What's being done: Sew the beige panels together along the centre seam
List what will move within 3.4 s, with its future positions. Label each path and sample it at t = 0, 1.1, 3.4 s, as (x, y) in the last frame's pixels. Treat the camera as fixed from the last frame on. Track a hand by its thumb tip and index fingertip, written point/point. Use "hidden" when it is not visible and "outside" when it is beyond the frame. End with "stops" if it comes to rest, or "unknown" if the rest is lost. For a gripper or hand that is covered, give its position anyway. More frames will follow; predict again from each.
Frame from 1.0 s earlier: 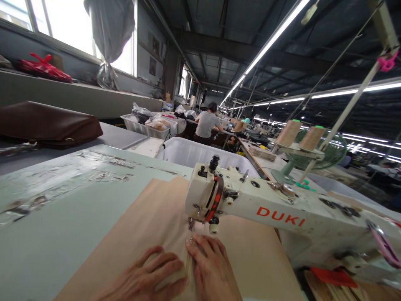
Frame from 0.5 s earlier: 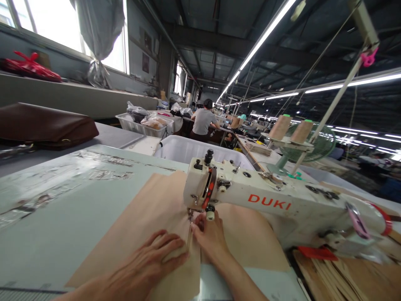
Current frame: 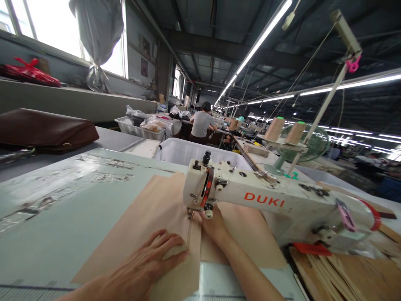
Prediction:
beige fabric panel with zipper: (185, 230) (187, 209) hidden
left hand: outside/(191, 253) (183, 260)/(196, 225) unknown

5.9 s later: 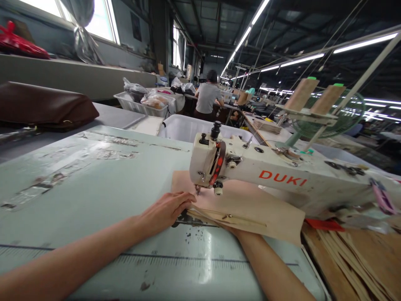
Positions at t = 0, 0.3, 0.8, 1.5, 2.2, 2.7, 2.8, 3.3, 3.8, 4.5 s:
beige fabric panel with zipper: (235, 209) (235, 210) (237, 212) (225, 193) (225, 195) (225, 196) (226, 194) (224, 195) (227, 193) (228, 195)
left hand: (190, 201)/(196, 203) (189, 202)/(195, 206) (183, 232)/(196, 219) (189, 232)/(199, 200) (190, 232)/(201, 199) (191, 230)/(201, 199) (192, 231)/(202, 199) (190, 231)/(201, 204) (187, 229)/(201, 199) (189, 230)/(201, 198)

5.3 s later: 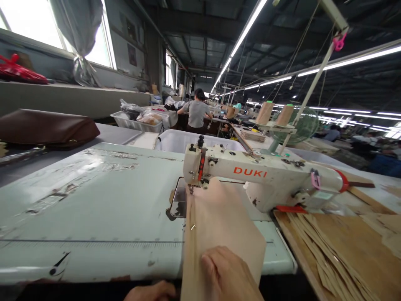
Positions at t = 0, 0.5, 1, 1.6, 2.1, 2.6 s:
right hand: (208, 255)/(203, 258) (205, 227)/(199, 226) (200, 294)/(190, 260) (210, 279)/(194, 274) (204, 278)/(193, 274) (194, 290)/(187, 277)

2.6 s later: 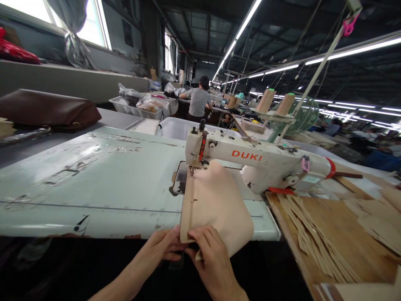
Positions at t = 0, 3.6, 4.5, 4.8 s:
beige fabric panel with zipper: (214, 206) (207, 199) (207, 183) (208, 181)
left hand: (183, 226)/(189, 237) (178, 211)/(191, 199) (182, 199)/(196, 184) (184, 196)/(196, 177)
right hand: (193, 247)/(188, 236) (199, 172)/(197, 170) (198, 186)/(191, 179) (199, 184)/(191, 179)

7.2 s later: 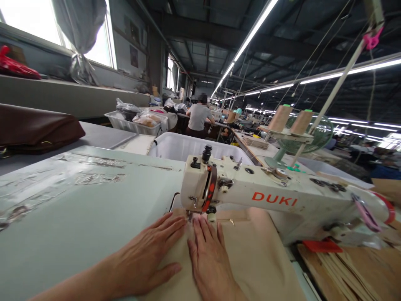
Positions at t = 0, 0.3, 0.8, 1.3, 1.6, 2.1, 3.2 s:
beige fabric panel with zipper: (219, 259) (220, 261) (220, 263) (204, 294) outside (211, 300) outside
pink thread snips: (366, 214) (366, 214) (366, 214) (366, 214) (366, 214) (361, 203) (242, 253)
left hand: (177, 267)/(193, 225) (178, 263)/(192, 225) (177, 264)/(191, 225) outside/(158, 256) (158, 254)/(164, 255) (155, 248)/(163, 248) unknown
right hand: (190, 240)/(192, 219) (191, 238)/(192, 217) (192, 237)/(193, 217) (231, 244)/(229, 229) (240, 242)/(241, 242) (360, 201)/(365, 203) (233, 267)/(229, 259)

